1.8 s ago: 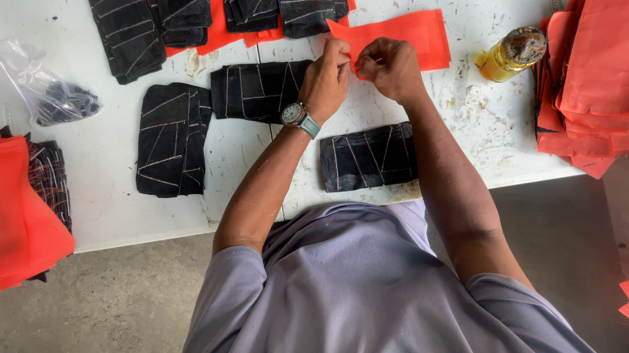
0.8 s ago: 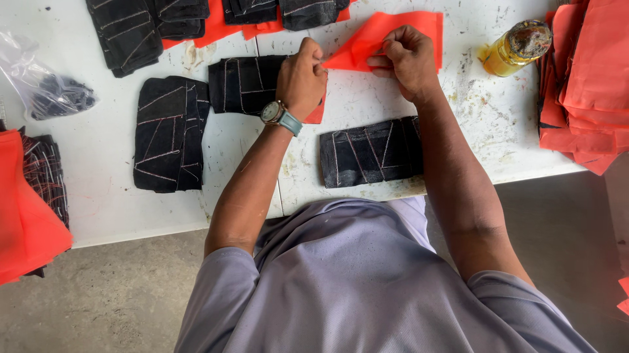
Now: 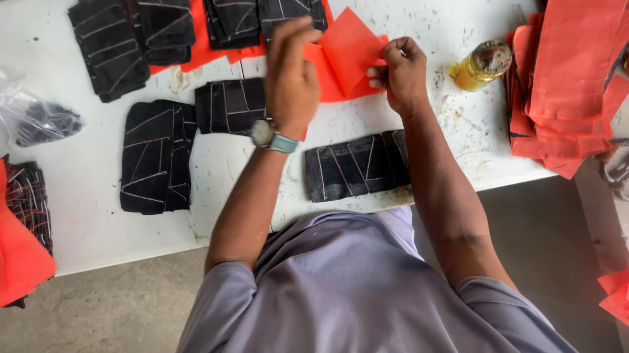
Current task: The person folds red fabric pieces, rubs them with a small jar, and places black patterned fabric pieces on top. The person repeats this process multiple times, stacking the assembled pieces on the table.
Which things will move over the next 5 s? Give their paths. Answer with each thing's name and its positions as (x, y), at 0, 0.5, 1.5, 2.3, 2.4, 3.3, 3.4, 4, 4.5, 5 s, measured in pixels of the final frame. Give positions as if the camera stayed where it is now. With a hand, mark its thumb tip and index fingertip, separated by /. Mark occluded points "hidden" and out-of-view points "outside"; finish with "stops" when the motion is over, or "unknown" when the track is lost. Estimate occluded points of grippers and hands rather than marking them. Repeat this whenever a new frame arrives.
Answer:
red rectangular fabric piece: (352, 54) (381, 34) (377, 109) (371, 139) (365, 148) stops
left hand: (299, 59)/(313, 32) (352, 81)/(349, 52) (301, 142)/(303, 129) (321, 155)/(310, 135) (320, 162)/(306, 138) (324, 165)/(305, 138) (323, 165)/(305, 140) (322, 166)/(306, 141) (319, 170)/(299, 141) (343, 186)/(362, 165)
right hand: (390, 47)/(388, 50) (546, 1)/(536, 6) (440, 108)/(442, 101) (413, 155)/(417, 152) (410, 162)/(420, 150) (407, 168)/(429, 146) (407, 166)/(429, 145) (411, 166)/(428, 149) (408, 172)/(433, 154) (402, 193)/(375, 171)

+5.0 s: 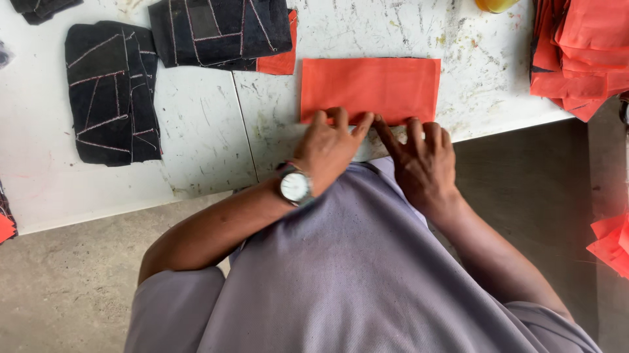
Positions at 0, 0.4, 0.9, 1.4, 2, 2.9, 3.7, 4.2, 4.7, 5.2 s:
red rectangular fabric piece: (371, 90) (371, 97) (363, 96) (368, 93) (371, 102) (377, 89) (374, 89) (389, 87) (381, 82) (373, 90)
left hand: (341, 137)/(364, 112) (314, 143)/(327, 117) (275, 121)/(282, 103) (308, 67)/(303, 30) (360, 81)/(346, 68) (352, 56)/(341, 56) (342, 48)/(347, 38) (339, 62)/(329, 39) (323, 64)/(299, 50) (351, 45)/(330, 21)
right hand: (410, 147)/(380, 120) (440, 151)/(414, 120) (461, 114)/(460, 79) (398, 55)/(401, 38) (385, 80)/(386, 65) (398, 63)/(409, 47) (399, 56)/(398, 50) (366, 97)/(362, 67) (356, 96)/(342, 63) (411, 51)/(417, 14)

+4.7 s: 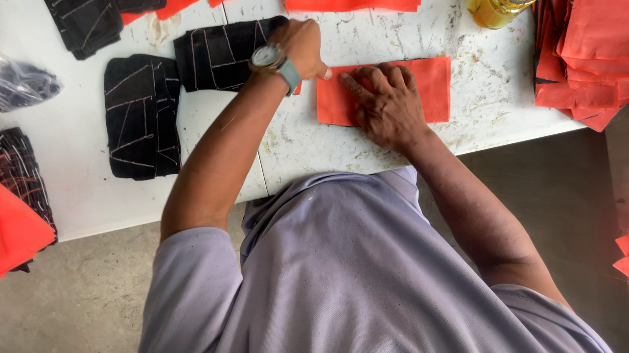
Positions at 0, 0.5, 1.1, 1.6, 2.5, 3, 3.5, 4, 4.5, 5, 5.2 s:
red rectangular fabric piece: (383, 91) (374, 98) (372, 82) (375, 84) (380, 80) (376, 77) (376, 74) (372, 72) (404, 64) (393, 59) (390, 63)
small yellow glass jar: (498, 11) (498, 11) (498, 11) (498, 11) (498, 11) (498, 11) (498, 11) (498, 11) outside (328, 46) (351, 60)
left hand: (328, 77)/(305, 64) (352, 58)/(331, 37) (418, 96)/(413, 89) (432, 89)/(430, 63) (351, 97)/(373, 68) (373, 89)/(376, 64) (371, 86)/(361, 41) (347, 96)/(312, 43) (362, 103)/(361, 67) (343, 109)/(352, 90) (342, 109)/(344, 102)
right hand: (358, 104)/(344, 74) (407, 61)/(410, 27) (435, 49)/(454, 28) (446, 54)/(448, 42) (396, 92)/(394, 60) (377, 87)/(381, 51) (387, 80)/(402, 33) (417, 56)/(444, 16) outside (338, 71)/(330, 20) (360, 65)/(360, 16)

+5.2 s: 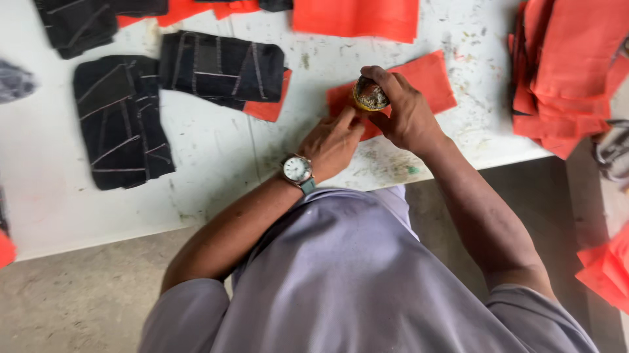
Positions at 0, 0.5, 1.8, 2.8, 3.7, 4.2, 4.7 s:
red rectangular fabric piece: (393, 97) (390, 93) (388, 100) (388, 102) (382, 104) (391, 107) (394, 95)
small yellow glass jar: (370, 96) (455, 37) (354, 79) (345, 88) (416, 61) (450, 60) (467, 68)
left hand: (349, 137)/(351, 131) (391, 126)/(405, 95) (408, 149)/(406, 122) (406, 152)/(404, 125) (405, 152)/(409, 113) (396, 129)/(414, 115) (401, 131)/(411, 110)
right hand: (370, 99)/(374, 57) (436, 60)/(457, 28) (353, 99)/(346, 51) (353, 105)/(333, 64) (411, 69)/(418, 45) (434, 78)/(456, 37) (452, 85)/(476, 53)

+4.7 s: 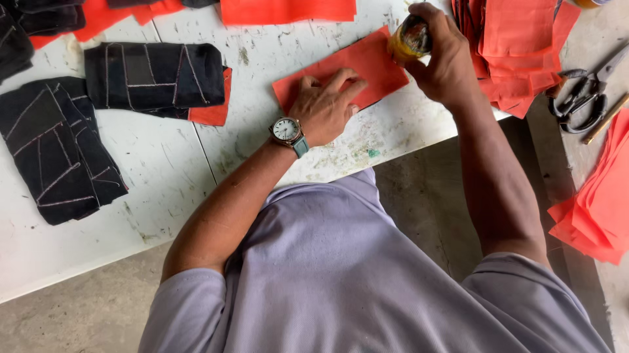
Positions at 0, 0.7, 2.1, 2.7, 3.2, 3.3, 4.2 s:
red rectangular fabric piece: (341, 78) (353, 89) (357, 86) (357, 87) (361, 91) (360, 91) (369, 79)
small yellow glass jar: (411, 40) (418, 56) (340, 135) (369, 134) (414, 40) (412, 39) (410, 83)
left hand: (354, 115)/(362, 91) (332, 114)/(349, 84) (308, 121)/(349, 77) (308, 129)/(348, 81) (312, 130)/(353, 82) (313, 133)/(352, 85) (367, 135)/(364, 87)
right hand: (396, 61)/(414, 23) (394, 75)/(414, 30) (349, 154)/(332, 121) (374, 156)/(361, 123) (403, 62)/(418, 39) (403, 56)/(416, 37) (405, 100)/(411, 61)

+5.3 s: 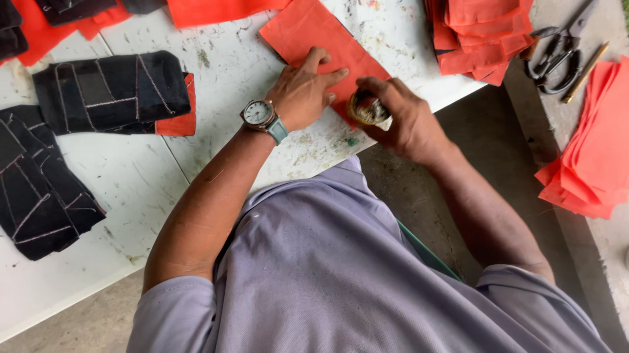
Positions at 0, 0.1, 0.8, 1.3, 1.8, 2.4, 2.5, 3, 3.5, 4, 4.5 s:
red rectangular fabric piece: (328, 57) (322, 58) (321, 65) (348, 105) (344, 91) (349, 86) (347, 77) (339, 85) (307, 44) (297, 37) (307, 108)
small yellow glass jar: (369, 107) (382, 73) (401, 87) (399, 32) (400, 31) (369, 110) (379, 86) (392, 63) (383, 44) (351, 68) (411, 4)
left hand: (330, 95)/(343, 68) (330, 100)/(342, 72) (334, 101)/(339, 69) (332, 101)/(343, 79) (332, 108)/(337, 57) (327, 114)/(339, 55) (326, 113)/(339, 54) (321, 118)/(338, 57) (321, 68)/(296, 27) (316, 65)/(299, 23) (317, 166)/(311, 111)
right hand: (365, 117)/(365, 69) (364, 99)/(376, 55) (388, 109)/(401, 62) (390, 58)/(395, 6) (386, 53)/(398, 9) (369, 116)/(359, 80) (369, 108)/(359, 59) (378, 84)/(382, 44) (367, 62)/(378, 18) (343, 87)/(343, 36) (391, 24)/outside

